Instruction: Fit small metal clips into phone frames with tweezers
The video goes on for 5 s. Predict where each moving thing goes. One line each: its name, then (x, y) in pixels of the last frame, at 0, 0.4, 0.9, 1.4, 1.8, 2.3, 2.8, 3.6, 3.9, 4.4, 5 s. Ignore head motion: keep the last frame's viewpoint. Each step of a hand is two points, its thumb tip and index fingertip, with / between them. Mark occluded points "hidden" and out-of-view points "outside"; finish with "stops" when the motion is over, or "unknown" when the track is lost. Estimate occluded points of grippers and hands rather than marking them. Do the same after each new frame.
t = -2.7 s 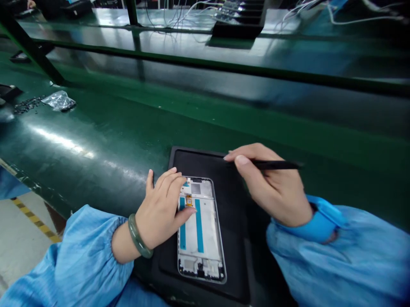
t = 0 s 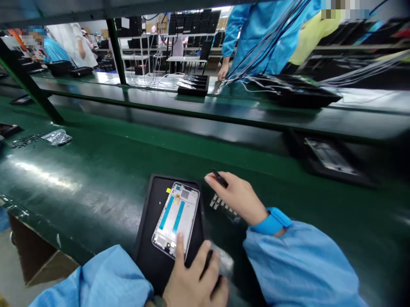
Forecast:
black tweezers: (220, 179) (290, 176) (261, 219) (265, 212) (257, 212) (249, 214) (254, 214) (260, 217) (256, 215) (263, 213) hidden
silver phone frame with blue strips: (176, 219) (156, 172) (166, 135) (153, 121) stops
black tray: (172, 232) (149, 175) (163, 135) (150, 122) stops
silver phone frame with blue strips: (330, 157) (330, 157) (330, 157) (330, 157) (330, 157) (330, 157) (330, 157) (330, 157) (330, 157) (330, 157) (283, 145)
black tray: (328, 158) (328, 158) (328, 158) (328, 158) (328, 158) (328, 158) (328, 158) (328, 158) (328, 158) (328, 158) (282, 146)
clear sheet of metal clips: (224, 207) (224, 207) (224, 207) (224, 207) (224, 211) (226, 211) (228, 218) (232, 215) (231, 215) (232, 215) (248, 221)
left hand: (233, 303)/(231, 280) (152, 203)/(170, 190) (159, 147)/(160, 143) (185, 170)/(186, 158) (220, 217)/(224, 202) (226, 224)/(226, 206) (236, 237)/(225, 207) (226, 219)/(228, 211) (226, 219)/(228, 211) (226, 221)/(228, 203) (247, 264)/(255, 237)
right hand: (210, 177)/(211, 179) (275, 171)/(269, 178) (247, 207)/(236, 214) (244, 203)/(244, 205) (236, 202)/(241, 207) (232, 203)/(238, 209) (235, 204)/(240, 210) (239, 206)/(243, 209) (237, 204)/(241, 207) (252, 203)/(254, 205) (306, 163)/(303, 159)

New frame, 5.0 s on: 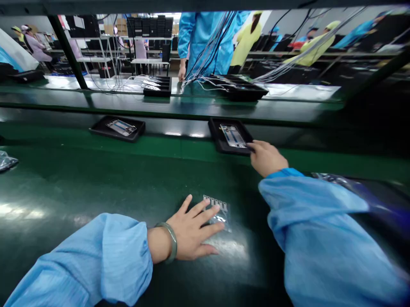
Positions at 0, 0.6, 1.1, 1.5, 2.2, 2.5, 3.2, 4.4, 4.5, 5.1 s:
black tweezers: hidden hidden (187, 198) (164, 197) (168, 207) (167, 204) (161, 191) (160, 196) (162, 195) (160, 193)
silver phone frame with blue strips: (233, 136) (181, 155) (151, 248) stops
black tray: (232, 137) (180, 158) (157, 241) (159, 248) stops
clear sheet of metal clips: (216, 211) (211, 202) stops
small metal clip: hidden hidden (171, 220) (145, 213) (143, 218) (144, 222) (144, 207) stops
left hand: (219, 253)/(223, 224) (148, 162)/(144, 156) (124, 240)/(125, 205) (137, 219)/(140, 216) (136, 223)/(136, 228) (138, 226)/(137, 230) (146, 233)/(141, 222) (148, 231)/(145, 212) stops
right hand: (250, 148)/(249, 146) (186, 179)/(178, 178) (183, 174)/(168, 189) (154, 193)/(158, 194) (153, 206)/(153, 203) (152, 204)/(154, 203) (147, 191)/(151, 192) (148, 197)/(149, 196) (149, 194)/(150, 194) (146, 195)/(149, 196)

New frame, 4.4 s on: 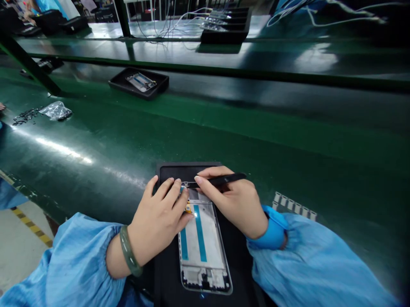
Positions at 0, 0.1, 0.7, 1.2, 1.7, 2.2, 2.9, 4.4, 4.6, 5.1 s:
black tweezers: (217, 181) (221, 180) (218, 177) (216, 178) (214, 180) (215, 184) (206, 195) (211, 179) (216, 175) (212, 177)
right hand: (198, 177)/(198, 176) (202, 174)/(201, 174) (196, 175)/(199, 176) (195, 176)/(196, 176) (196, 177)/(196, 177) (197, 179)/(193, 179) (191, 184)/(184, 186) (195, 175)/(193, 171) (197, 173)/(197, 167) (195, 174)/(193, 170)

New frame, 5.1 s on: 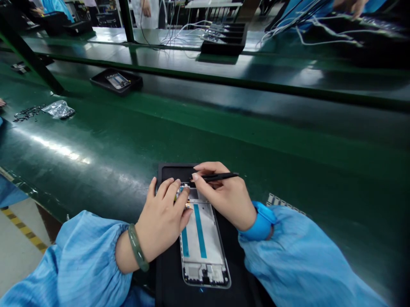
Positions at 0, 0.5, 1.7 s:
black tweezers: (213, 177) (210, 175) (267, 158)
silver phone frame with blue strips: (202, 235) (202, 235) (196, 220)
right hand: (197, 175)/(194, 170) (194, 174)/(193, 169) (238, 151)/(240, 151)

